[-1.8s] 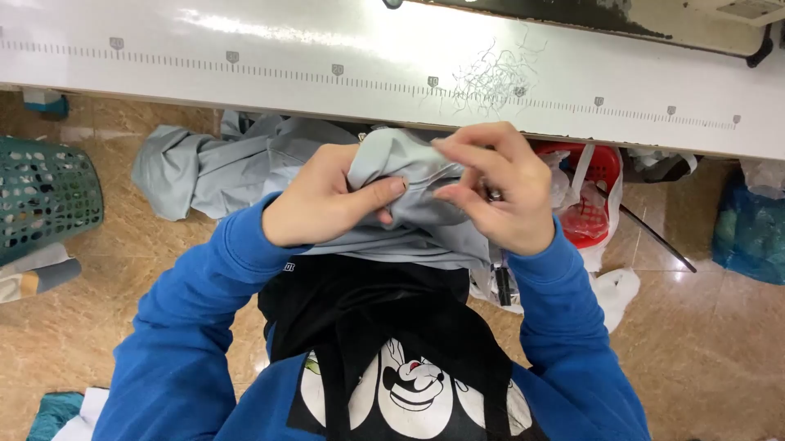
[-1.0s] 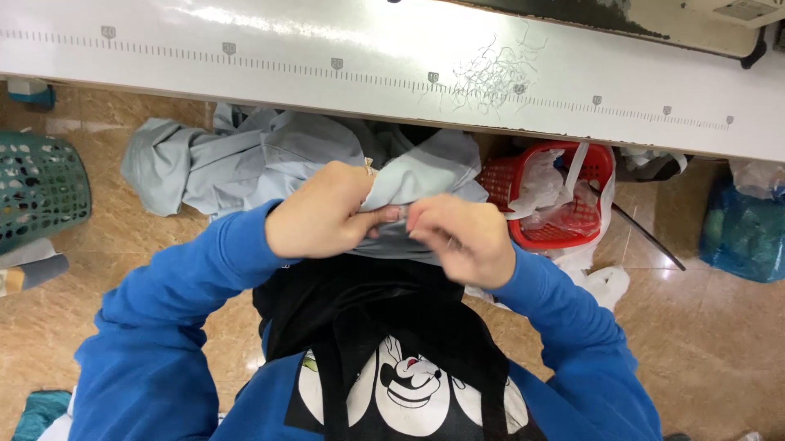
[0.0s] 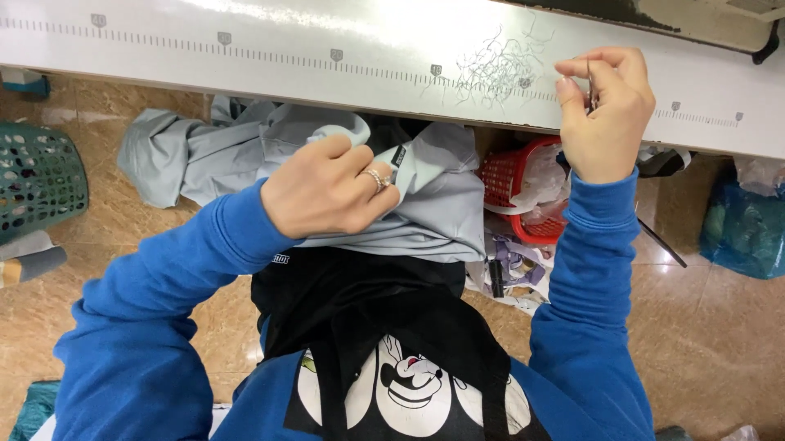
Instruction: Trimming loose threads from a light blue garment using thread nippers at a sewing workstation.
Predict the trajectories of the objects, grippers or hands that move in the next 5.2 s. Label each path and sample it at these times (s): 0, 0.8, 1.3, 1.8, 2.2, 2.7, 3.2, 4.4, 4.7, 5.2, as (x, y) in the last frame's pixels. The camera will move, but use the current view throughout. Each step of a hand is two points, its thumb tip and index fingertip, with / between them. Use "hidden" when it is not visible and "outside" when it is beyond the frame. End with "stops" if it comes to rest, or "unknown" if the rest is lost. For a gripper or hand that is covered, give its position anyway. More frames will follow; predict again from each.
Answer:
metal thread nippers: (591, 89) (612, 63) (472, 207) (432, 212) (472, 201) (455, 186) (445, 205) (575, 89) (583, 90) (435, 197)
left hand: (373, 161)/(365, 194) (383, 191)/(357, 224) (388, 203)/(369, 212) (384, 207)/(371, 215) (376, 209)/(371, 216) (374, 134)/(386, 138) (384, 179)/(392, 181) (380, 149)/(352, 189) (383, 149)/(353, 187) (395, 145)/(370, 200)
right hand: (567, 80)/(558, 68) (560, 75)/(605, 52) (470, 200)/(452, 169) (434, 219)/(416, 179) (420, 206)/(428, 167) (419, 173)/(427, 190) (411, 195)/(417, 207) (560, 71)/(569, 101) (573, 85)/(590, 58) (432, 205)/(417, 169)

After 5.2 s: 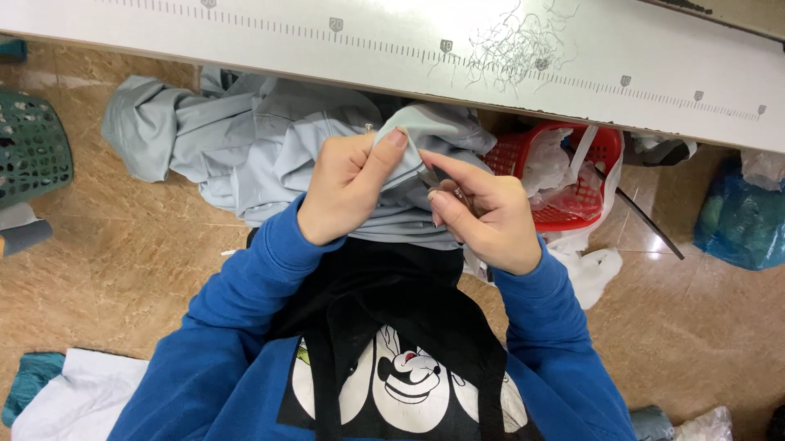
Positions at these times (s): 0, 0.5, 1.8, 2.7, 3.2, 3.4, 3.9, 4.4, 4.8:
metal thread nippers: (442, 186) (439, 187) (483, 184) (443, 199) (643, 123) (630, 72) (460, 194) (446, 200) (480, 206)
left hand: (402, 129)/(374, 188) (398, 130)/(369, 188) (400, 129)/(366, 187) (408, 177)/(400, 196) (434, 263)/(389, 229) (387, 189)/(388, 194) (406, 188)/(376, 218) (396, 214)/(374, 216) (400, 218)/(375, 217)
right hand: (439, 194)/(424, 155) (436, 195)/(423, 155) (434, 186)/(445, 140) (419, 195)/(421, 210) (603, 82)/(581, 111) (599, 57)/(604, 30) (451, 198)/(430, 149) (440, 213)/(412, 167) (419, 197)/(419, 185)

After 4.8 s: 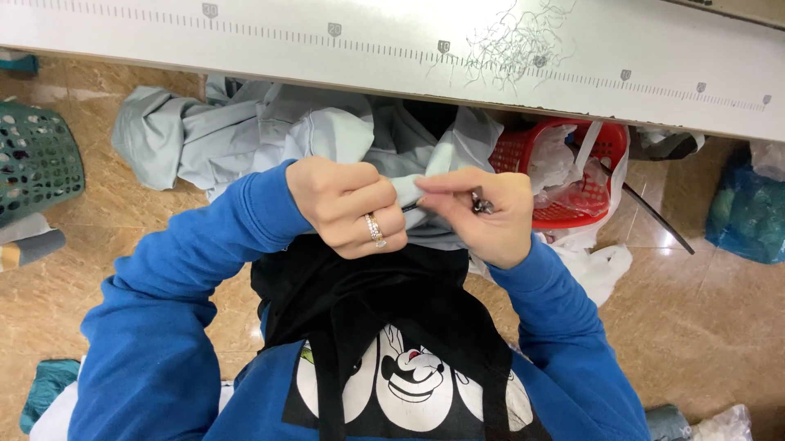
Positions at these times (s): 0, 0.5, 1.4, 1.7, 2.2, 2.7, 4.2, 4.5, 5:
metal thread nippers: (480, 203) (466, 183) (506, 184) (468, 212) (474, 210) (475, 219) (631, 57) (597, 97) (438, 209)
left hand: (399, 217)/(375, 216) (391, 190)/(371, 198) (370, 180)/(356, 202) (369, 179)/(353, 204) (375, 170)/(359, 189) (386, 229)/(358, 241) (378, 154)/(371, 182) (383, 151)/(356, 191) (387, 166)/(403, 187)
right hand: (420, 196)/(419, 184) (432, 172)/(434, 193) (443, 181)/(457, 169) (428, 187)/(430, 180) (438, 195)/(438, 204) (444, 219)/(436, 227) (598, 34)/(626, 37) (597, 106)/(577, 71) (428, 214)/(412, 173)

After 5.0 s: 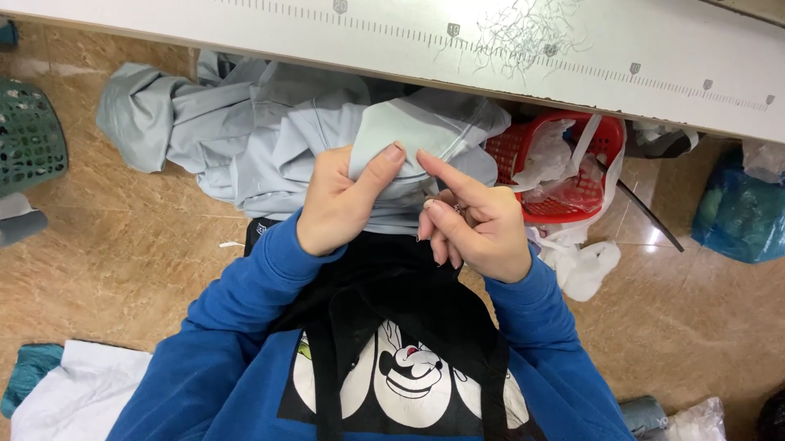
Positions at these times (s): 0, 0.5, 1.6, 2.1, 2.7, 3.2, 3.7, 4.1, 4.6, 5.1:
metal thread nippers: (444, 200) (438, 201) (436, 197) (465, 205) (467, 198) (611, 137) (595, 113) (446, 204) (439, 200) (477, 211)
left hand: (392, 153)/(408, 176) (389, 158)/(405, 177) (391, 154)/(408, 176) (391, 159)/(404, 185) (409, 175)/(412, 178) (434, 222)/(430, 202) (428, 162)/(424, 174) (420, 188)/(395, 206) (430, 214)/(403, 212) (430, 208)/(408, 206)
right hand: (434, 205)/(419, 161) (429, 206)/(418, 159) (421, 201)/(417, 149) (406, 203)/(431, 156) (440, 171)/(444, 197) (570, 83)/(565, 111) (569, 104)/(575, 60) (439, 208)/(421, 153) (434, 207)/(412, 161) (436, 184)/(438, 183)

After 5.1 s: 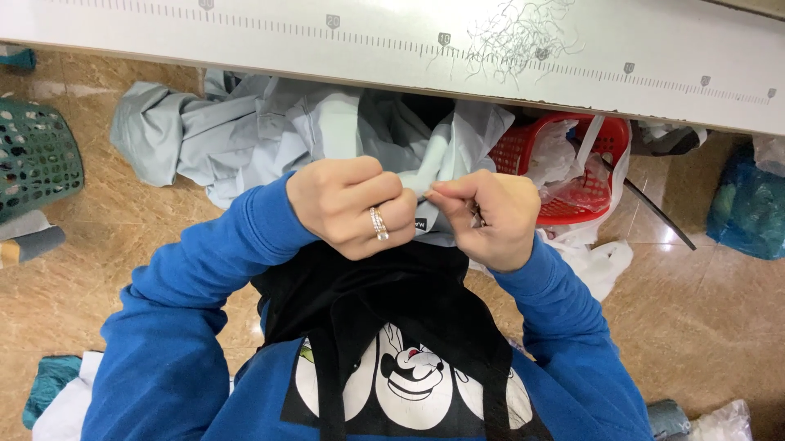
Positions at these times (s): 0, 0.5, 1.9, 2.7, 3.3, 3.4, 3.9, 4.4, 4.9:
metal thread nippers: (473, 214) (455, 203) (450, 182) (444, 195) (460, 187) (504, 186) (515, 158) (481, 184) (457, 227)
left hand: (424, 212)/(403, 211) (401, 182)/(390, 184) (405, 132)/(417, 153) (402, 143)/(415, 163) (402, 145)/(415, 171) (401, 143)/(412, 172) (409, 131)/(395, 183) (412, 138)/(402, 187) (424, 198)/(420, 216)
right hand: (433, 189)/(435, 188) (418, 212)/(423, 223) (441, 194)/(425, 150) (432, 199)/(420, 149) (449, 191)/(448, 144) (470, 187)/(479, 138) (476, 130)/(471, 132) (425, 160)/(428, 157) (415, 224)/(425, 239)

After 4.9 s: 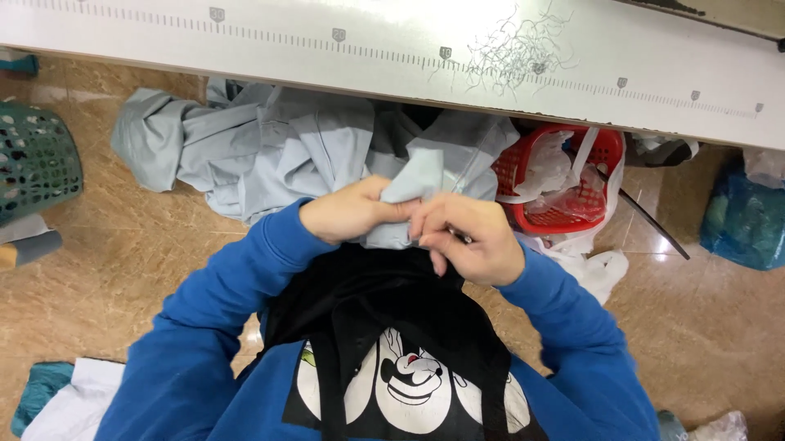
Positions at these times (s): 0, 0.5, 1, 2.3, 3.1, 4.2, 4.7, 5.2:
metal thread nippers: (457, 234) (597, 107) (553, 132) (477, 185) (471, 216) (595, 85) (473, 194) (436, 208)
left hand: (425, 206)/(421, 224) (418, 258)/(394, 234) (413, 188)/(409, 204) (419, 215)/(422, 219) (409, 207)/(390, 218) (335, 171)/(346, 160) (406, 138)/(396, 171) (400, 139)/(393, 190)
right hand: (417, 231)/(427, 246) (554, 79)/(564, 57) (529, 139)/(529, 80) (445, 174)/(440, 178) (457, 182)/(446, 193) (575, 65)/(568, 48) (463, 187)/(445, 148) (422, 210)/(407, 163)

